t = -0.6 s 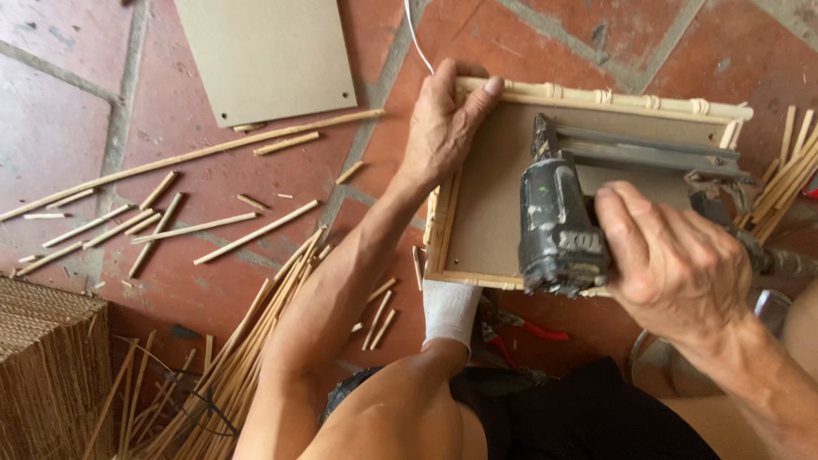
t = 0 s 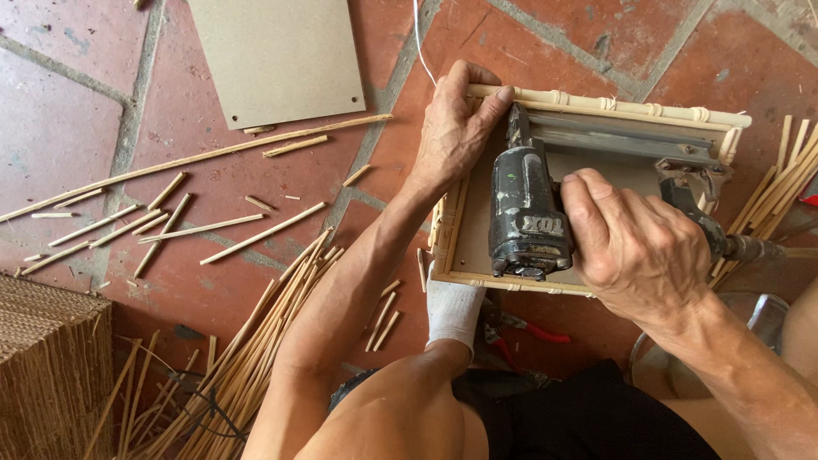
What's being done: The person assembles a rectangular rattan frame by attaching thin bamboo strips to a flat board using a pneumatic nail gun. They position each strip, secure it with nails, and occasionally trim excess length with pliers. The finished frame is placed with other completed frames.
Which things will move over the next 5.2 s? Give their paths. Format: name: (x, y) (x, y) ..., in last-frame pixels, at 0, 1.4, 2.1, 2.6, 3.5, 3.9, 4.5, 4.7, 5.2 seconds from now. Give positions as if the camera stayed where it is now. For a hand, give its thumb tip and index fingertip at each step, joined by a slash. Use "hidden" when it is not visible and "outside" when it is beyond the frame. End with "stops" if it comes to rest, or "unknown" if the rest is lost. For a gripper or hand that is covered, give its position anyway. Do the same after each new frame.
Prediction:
rectangular rattan basket: (582, 194) (576, 204) (570, 205) (564, 204) (555, 199) (551, 197) (595, 173) (602, 126) (532, 150)
pneumatic nail gun: (582, 192) (667, 228) (659, 222) (725, 301) (707, 229) (737, 300) (610, 341) (611, 334) (616, 339)
left hand: (508, 90)/(490, 88) (564, 133)/(600, 115) (560, 129)/(596, 110) (569, 119)/(597, 105) (605, 130)/(649, 121) (583, 108)/(580, 101) (487, 228)/(505, 187) (495, 208)/(513, 203) (457, 268)/(482, 247)
right hand: (583, 201)/(579, 176) (669, 252)/(675, 213) (663, 229)/(664, 198) (720, 325)/(746, 286) (715, 229)/(719, 212) (730, 327)/(754, 288) (594, 355)/(597, 325) (588, 351)/(586, 323) (581, 367)/(589, 339)

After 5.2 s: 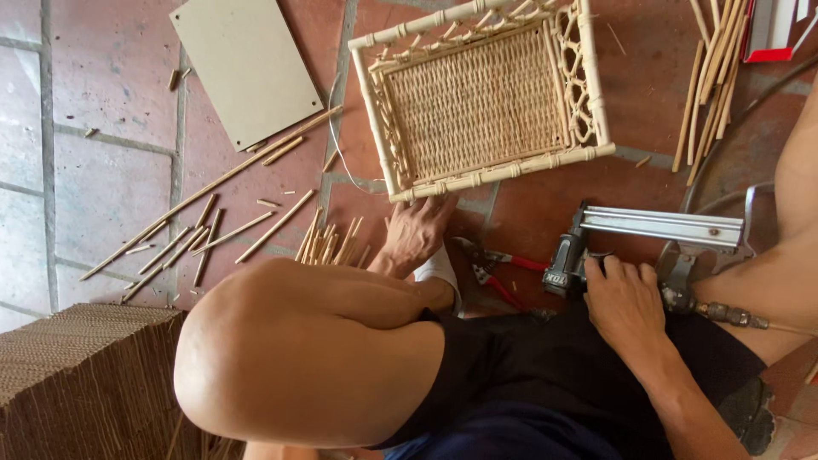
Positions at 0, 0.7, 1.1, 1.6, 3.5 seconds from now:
rectangular rattan basket: (476, 102) (480, 106) (506, 112) (508, 111) hidden
left hand: (439, 221)/(453, 194) (364, 61)/(378, 66) (371, 100)/(396, 112) (374, 99)/(395, 116) unknown
right hand: (591, 293)/(590, 261) (619, 97)/(597, 114) (662, 61)/(631, 71) (657, 40)/(627, 57) unknown

